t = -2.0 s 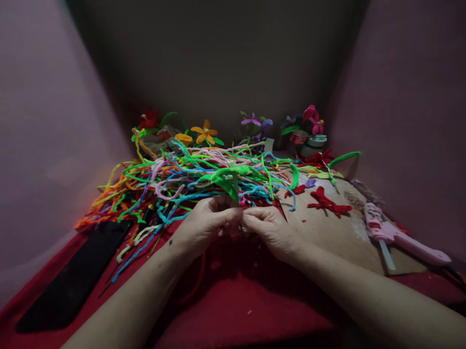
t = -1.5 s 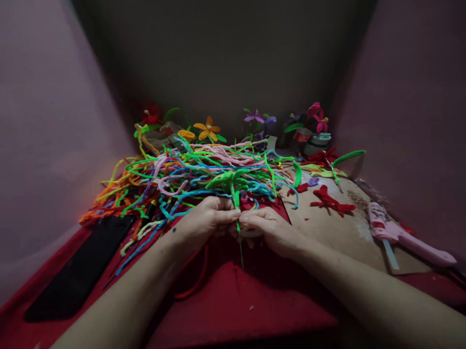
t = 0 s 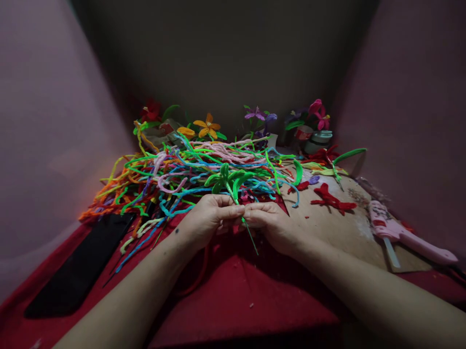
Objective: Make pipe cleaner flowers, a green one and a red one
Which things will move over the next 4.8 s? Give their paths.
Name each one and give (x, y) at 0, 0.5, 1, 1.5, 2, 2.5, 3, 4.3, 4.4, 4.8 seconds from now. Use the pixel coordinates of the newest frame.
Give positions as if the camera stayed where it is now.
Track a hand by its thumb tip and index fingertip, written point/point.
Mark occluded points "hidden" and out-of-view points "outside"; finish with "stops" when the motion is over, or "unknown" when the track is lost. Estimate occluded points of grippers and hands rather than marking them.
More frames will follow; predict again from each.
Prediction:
green pipe cleaner flower stem with leaves: (232, 191) (236, 188) (230, 183) (233, 182) (239, 185) (237, 180) (245, 183) (218, 209) stops
scissors with red and yellow handles: (198, 271) (198, 271) (198, 271) (198, 271) (198, 271) (198, 271) (198, 271) (182, 315) (181, 318) (232, 318)
left hand: (247, 208)/(238, 218) (249, 209)/(239, 219) (242, 208)/(244, 216) (245, 207)/(238, 215) (246, 213)/(235, 220) (244, 206)/(242, 211) (252, 208)/(249, 214) unknown
right hand: (244, 217)/(247, 227) (243, 217)/(237, 226) (244, 218)/(230, 232) (241, 216)/(240, 232) (238, 222)/(229, 228) (244, 221)/(241, 236) (258, 227)/(254, 236) (255, 226)/(256, 238) (255, 227)/(254, 237) (253, 231)/(249, 239)

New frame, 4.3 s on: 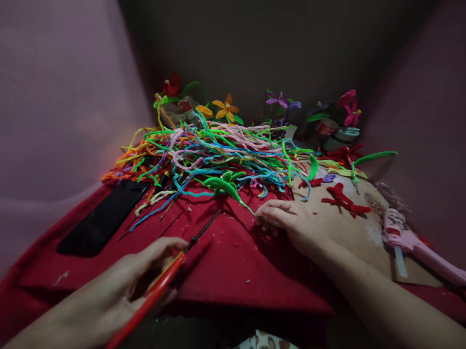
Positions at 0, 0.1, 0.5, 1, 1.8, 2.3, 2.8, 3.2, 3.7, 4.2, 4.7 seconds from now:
green pipe cleaner flower stem with leaves: (229, 188) (228, 189) (228, 191) (228, 189) (224, 183) (224, 184) (224, 184) (224, 184) (221, 184) (215, 199) (215, 200)
roll of tape with white perforated core: hidden hidden hidden hidden hidden hidden hidden hidden (293, 215) (294, 219) (296, 224)
scissors with red and yellow handles: (185, 274) (184, 276) (230, 285) (235, 275) (224, 263) (222, 255) (204, 232) (184, 228) stops
right hand: (262, 211)/(260, 222) (261, 212)/(258, 221) (259, 215)/(254, 222) (258, 214)/(256, 223) (261, 217)/(260, 225) (262, 228)/(258, 234) (276, 216)/(273, 223) (278, 212)/(278, 217) (285, 205)/(280, 209) (278, 214)/(279, 224) (275, 226)/(278, 198)

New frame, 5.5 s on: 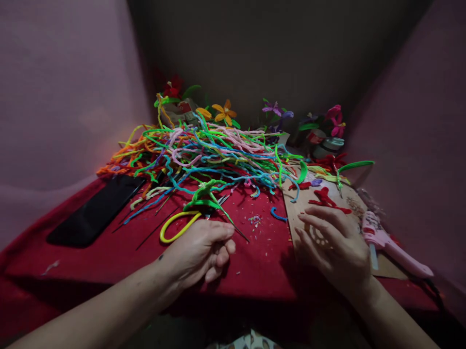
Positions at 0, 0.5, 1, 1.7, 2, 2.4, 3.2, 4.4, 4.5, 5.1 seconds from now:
green pipe cleaner flower stem with leaves: (208, 199) (210, 193) (256, 158) (256, 161) (265, 167) (263, 168) (256, 188) (259, 189) (259, 192) (279, 167)
left hand: (237, 234)/(238, 246) (240, 213)/(238, 223) (262, 201)/(257, 202) (255, 182)/(255, 171) (257, 181)/(257, 181) (261, 183)/(254, 183) (263, 191)/(263, 191) (259, 198)/(258, 190) (262, 199)/(257, 197) (260, 188)/(257, 190)
right hand: (303, 231)/(302, 220) (312, 229)/(310, 217) (245, 207)/(233, 193) (243, 210)/(242, 195) (251, 214)/(247, 213) (262, 225)/(246, 212) (252, 201)/(248, 212) (252, 207)/(243, 214) (253, 209)/(246, 219) (265, 188)/(257, 186)

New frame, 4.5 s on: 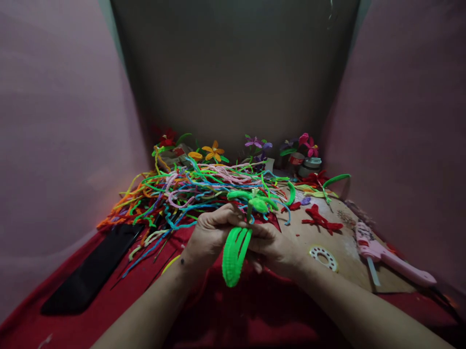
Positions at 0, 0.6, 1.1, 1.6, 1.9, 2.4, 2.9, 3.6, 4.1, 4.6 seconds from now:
green pipe cleaner flower stem with leaves: (243, 228) (259, 201) (266, 198) (264, 202) (267, 199) (278, 207) (311, 164) (304, 174) (291, 176) (294, 176)
left hand: (249, 233)/(245, 231) (248, 220)/(248, 221) (251, 223)/(252, 241) (253, 234)/(258, 240) (256, 227)/(257, 238) (272, 230)/(275, 236) (274, 239)/(277, 246) (263, 253)/(267, 261) (266, 254)/(267, 263) unknown
right hand: (244, 242)/(240, 253) (254, 219)/(247, 218) (254, 219)/(253, 221) (251, 221)/(256, 227) (254, 221)/(255, 222) (271, 217)/(276, 226) (307, 182)/(314, 184) (305, 182)/(307, 181) (298, 172)/(300, 175) (242, 220)/(236, 225)

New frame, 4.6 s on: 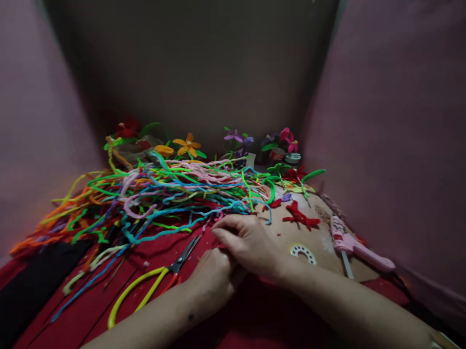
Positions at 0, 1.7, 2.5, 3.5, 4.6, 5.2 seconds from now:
red pipe cleaner petal: (307, 221) (303, 217) (310, 219) (310, 212) (274, 251) (270, 247)
right hand: (219, 230)/(212, 236) (295, 207)/(295, 209) (295, 200)/(289, 201) (319, 214)/(315, 217) (331, 227)/(320, 222) (361, 253)/(345, 231)

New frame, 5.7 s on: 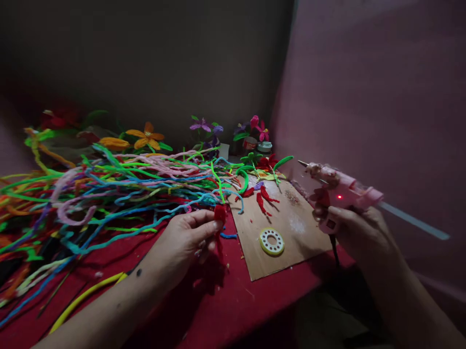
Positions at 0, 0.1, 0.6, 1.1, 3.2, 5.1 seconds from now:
red pipe cleaner petal: (219, 223) (206, 217) (174, 209) (178, 211) (176, 213) (173, 212)
pink hot glue gun: (341, 194) (306, 182) (233, 195) (225, 206) (225, 207) (221, 210)
left hand: (223, 224)/(221, 227) (211, 217)/(209, 221) (176, 206)/(177, 215) (181, 210)/(182, 215) (180, 211)/(182, 217) (178, 210)/(176, 216)
right hand: (325, 208)/(313, 197) (302, 201)/(287, 195) (223, 207)/(220, 188) (218, 219)/(207, 199) (219, 220)/(207, 202) (217, 223)/(202, 200)

